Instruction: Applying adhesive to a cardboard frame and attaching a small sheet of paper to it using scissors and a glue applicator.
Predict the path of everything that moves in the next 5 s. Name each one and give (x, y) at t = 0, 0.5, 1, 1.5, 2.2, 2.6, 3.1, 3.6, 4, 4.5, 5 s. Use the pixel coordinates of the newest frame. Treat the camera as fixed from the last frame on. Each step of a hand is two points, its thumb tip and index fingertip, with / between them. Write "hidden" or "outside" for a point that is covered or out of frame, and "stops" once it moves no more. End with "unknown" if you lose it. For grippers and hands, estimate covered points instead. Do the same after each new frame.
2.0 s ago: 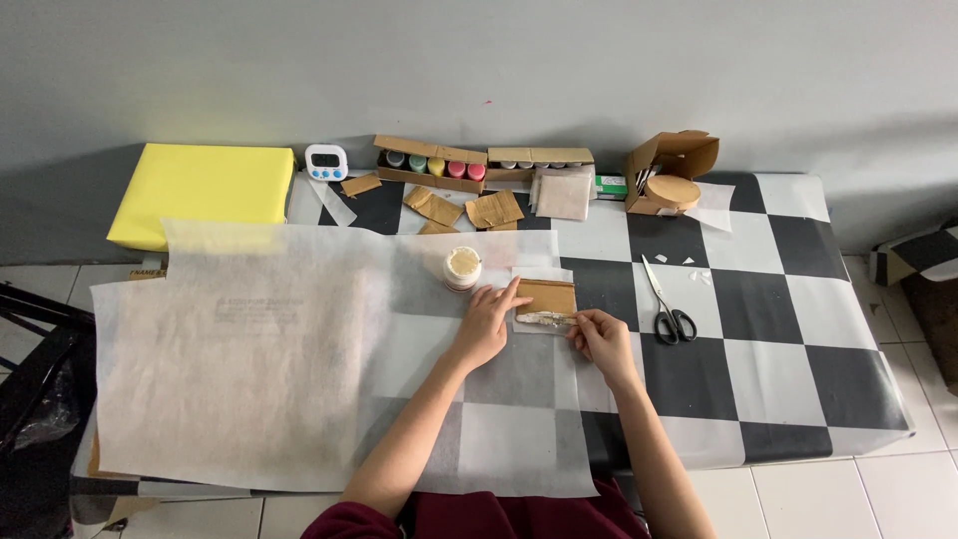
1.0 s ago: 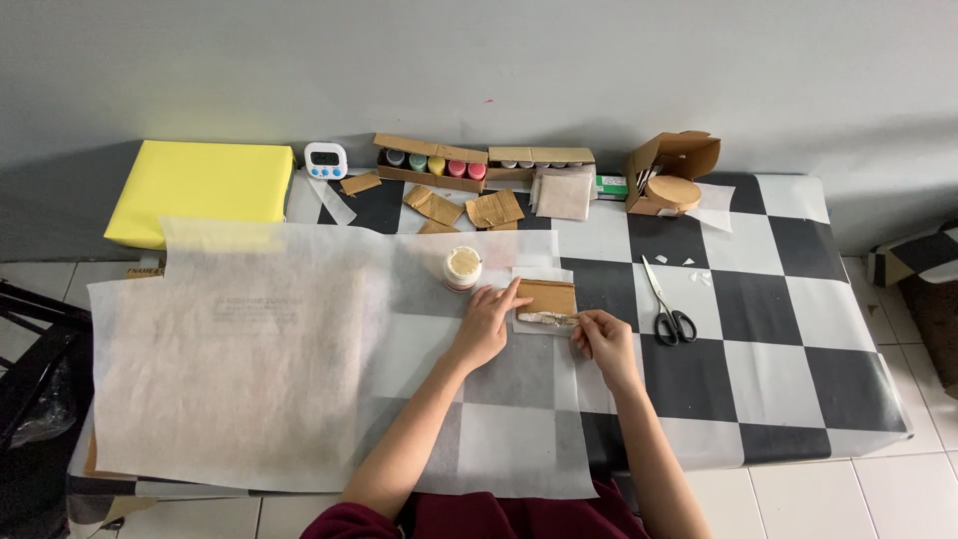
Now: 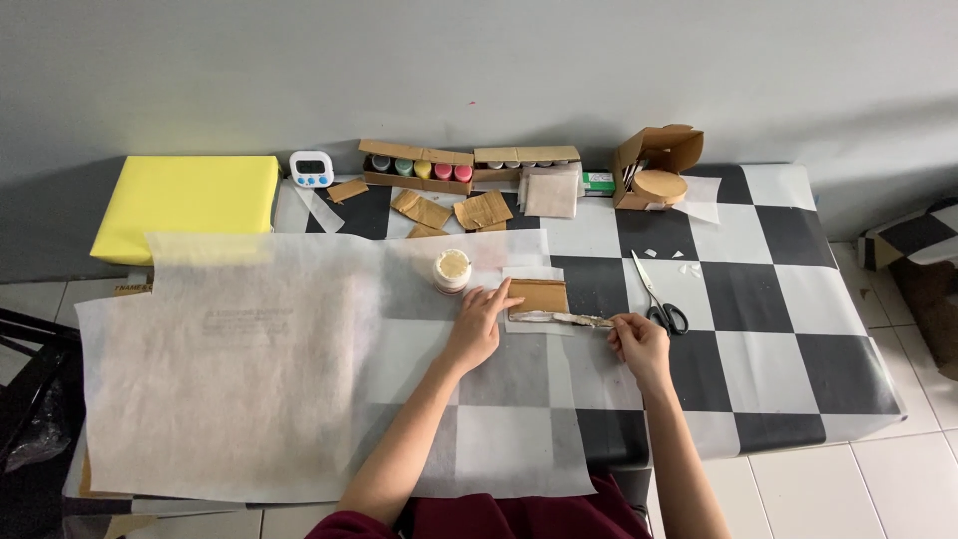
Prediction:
thin glue applicator stick: (587, 320) (585, 319) (575, 321) (579, 321) (576, 317) (597, 318) (588, 321) (574, 317) (597, 278) (466, 249) (471, 249)
left hand: (487, 320)/(510, 277) (487, 319)/(511, 277) (487, 320)/(512, 277) (487, 321)/(510, 278) (488, 321)/(510, 278) (487, 320)/(510, 277) (488, 320)/(510, 278) (487, 319)/(510, 277) (493, 322)/(516, 280) (486, 295)/(423, 262) (470, 284)/(442, 253)
right hand: (619, 323)/(608, 322) (618, 320)/(607, 322) (615, 329)/(603, 320) (617, 328)/(605, 320) (612, 320)/(599, 313) (632, 321)/(617, 315) (621, 323)/(609, 319) (608, 319)/(599, 314) (630, 289)/(616, 281) (487, 243)/(478, 242) (460, 261)/(459, 268)

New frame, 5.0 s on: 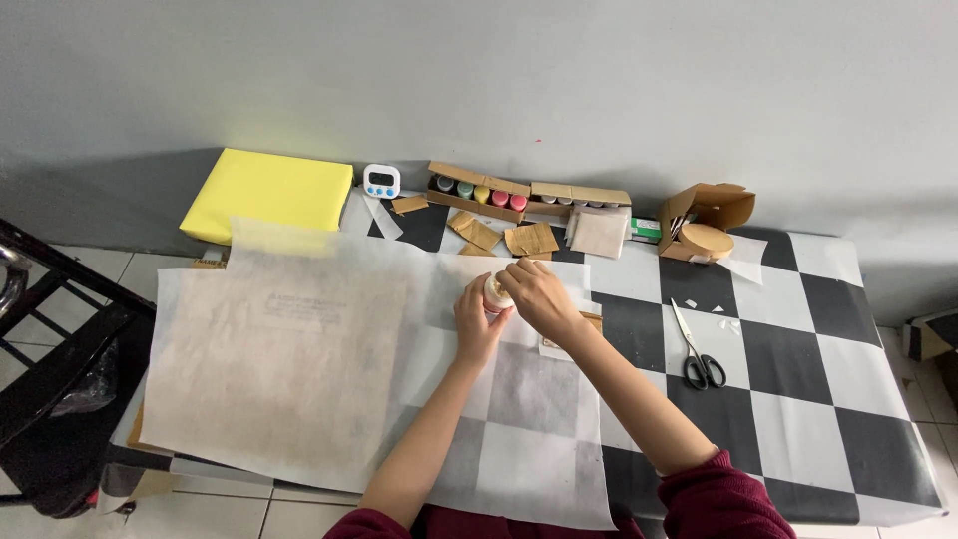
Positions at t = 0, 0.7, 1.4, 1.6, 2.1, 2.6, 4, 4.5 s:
thin glue applicator stick: (523, 272) (529, 272) (628, 301) (604, 311) (584, 318) (581, 316) (571, 325) (571, 314)
left hand: (512, 306)/(490, 274) (513, 308)/(489, 275) (520, 320)/(524, 306) (545, 360)/(557, 353) (536, 338)/(548, 323) (572, 385)/(578, 350) (573, 377)/(572, 342) (574, 377)/(572, 342)
right hand: (508, 282)/(506, 289) (554, 262)/(546, 265) (662, 303)/(654, 301) (633, 312)/(625, 310) (618, 318)/(608, 314) (610, 305)/(601, 306) (594, 310)/(587, 309) (600, 304)/(593, 303)

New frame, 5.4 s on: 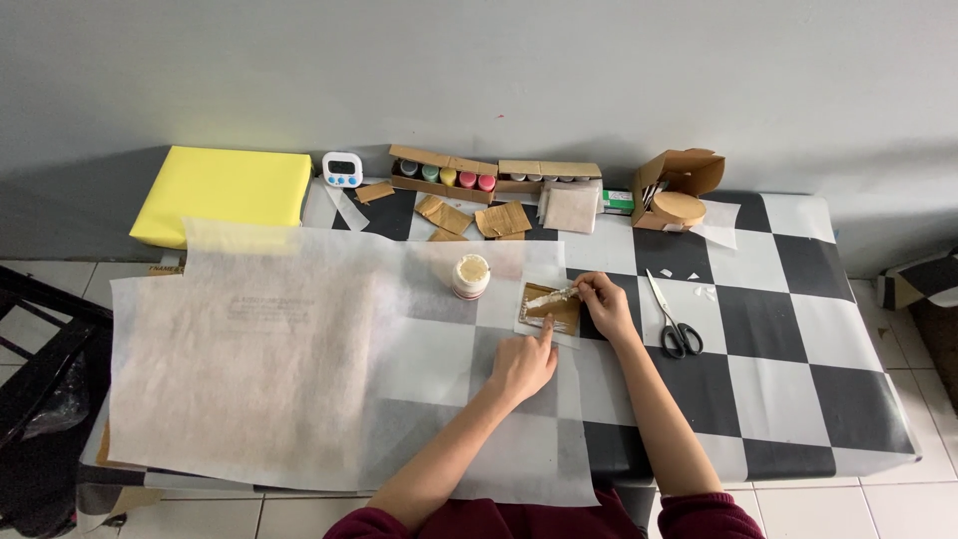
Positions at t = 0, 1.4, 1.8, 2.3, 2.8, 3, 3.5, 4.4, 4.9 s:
thin glue applicator stick: (554, 298) (555, 260) (477, 262) (469, 267) (480, 255) (470, 266) (470, 268) (550, 298) (557, 289)
right hand: (582, 282)/(574, 284) (591, 253)/(580, 253) (487, 248)/(484, 255) (476, 253)/(477, 261) (493, 241)/(493, 246) (478, 255)/(480, 261) (477, 256)/(477, 266) (581, 286)/(570, 286) (592, 283)/(579, 281)

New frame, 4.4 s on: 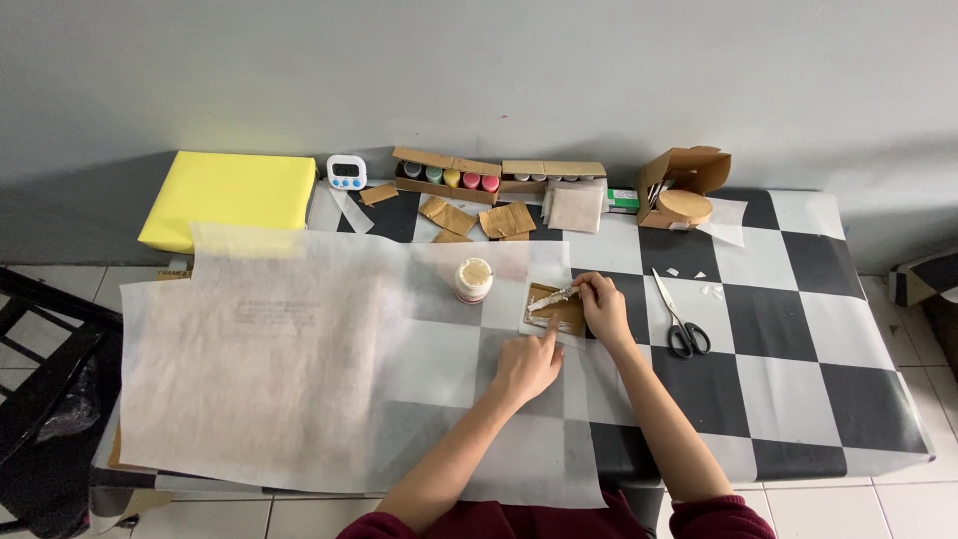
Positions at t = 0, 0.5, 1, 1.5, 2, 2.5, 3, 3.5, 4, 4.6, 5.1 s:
thin glue applicator stick: (554, 298) (561, 289) (563, 292) (561, 299) (555, 312) (559, 301) (561, 300) (560, 302) (569, 278) (527, 255) (489, 277)
left hand: (557, 354)/(553, 319) (557, 355)/(552, 320) (557, 354)/(552, 319) (558, 355)/(554, 319) (556, 355)/(553, 321) (558, 354)/(553, 319) (557, 354)/(552, 320) (557, 355)/(554, 319) (557, 354)/(553, 320) (536, 326)/(526, 309) (489, 297)/(457, 261)
right hand: (585, 286)/(575, 285) (596, 282)/(584, 281) (589, 297)/(582, 290) (587, 311)/(578, 309) (586, 322)/(577, 320) (590, 313)/(579, 311) (591, 313)/(580, 311) (591, 315)/(581, 311) (593, 294)/(592, 286) (557, 250)/(550, 242) (492, 281)/(487, 274)

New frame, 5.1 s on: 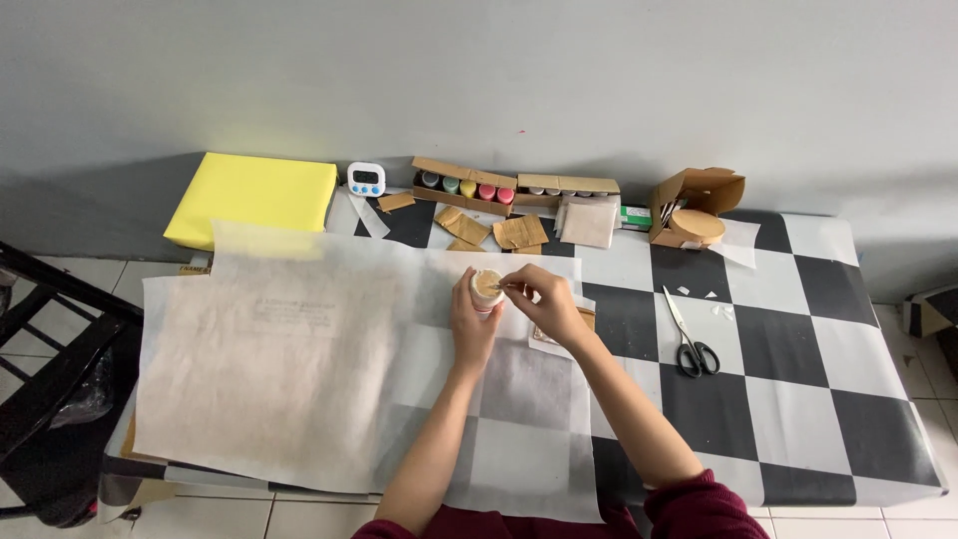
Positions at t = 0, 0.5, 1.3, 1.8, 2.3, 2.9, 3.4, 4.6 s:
thin glue applicator stick: (503, 286) (509, 302) (511, 293) (531, 285) (509, 304) (530, 288) (571, 284) (577, 308)
small white glue jar: (485, 289) (502, 300) (505, 299) (503, 300) (505, 300) (503, 299) (498, 295) (497, 293)
left hand: (500, 306)/(471, 270) (508, 314)/(497, 279) (510, 313)/(497, 280) (512, 313)/(496, 278) (510, 314)/(501, 281) (513, 312)/(496, 277) (526, 310)/(474, 267) (556, 353)/(556, 332)
right hand: (506, 290)/(501, 283) (517, 306)/(515, 306) (520, 291)/(518, 291) (560, 279)/(554, 279) (513, 301)/(512, 300) (559, 282)/(551, 281) (605, 282)/(597, 276) (609, 314)/(599, 305)

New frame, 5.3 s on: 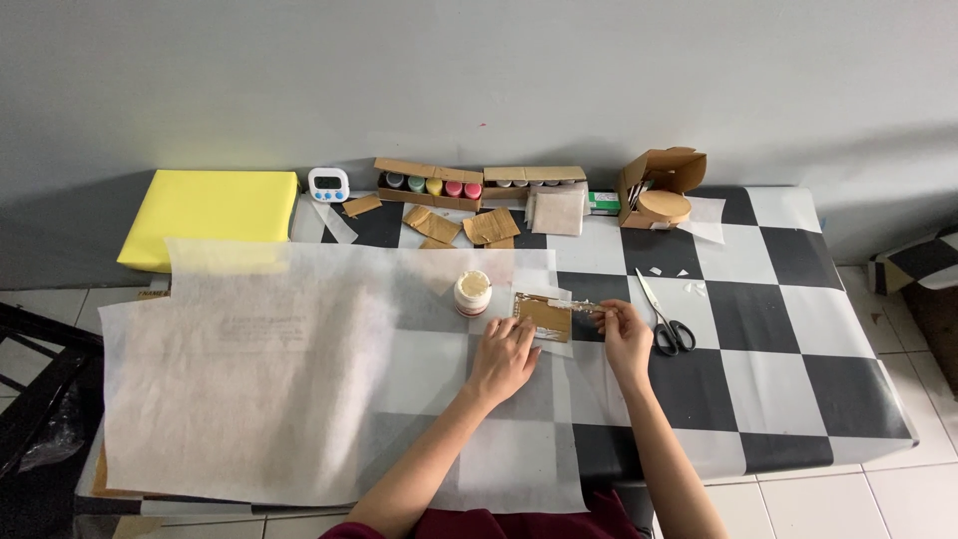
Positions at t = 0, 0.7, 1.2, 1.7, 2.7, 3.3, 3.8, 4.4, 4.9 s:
thin glue applicator stick: (578, 305) (577, 304) (555, 302) (550, 302) (553, 304) (572, 302) (566, 305) (553, 301) (583, 303)
right hand: (612, 315)/(601, 304) (612, 313)/(601, 304) (585, 313)/(578, 307) (588, 317)/(578, 313) (584, 315)/(579, 321) (603, 310)/(595, 306) (599, 314)/(591, 316) (581, 309)/(575, 306) (612, 309)/(603, 305)

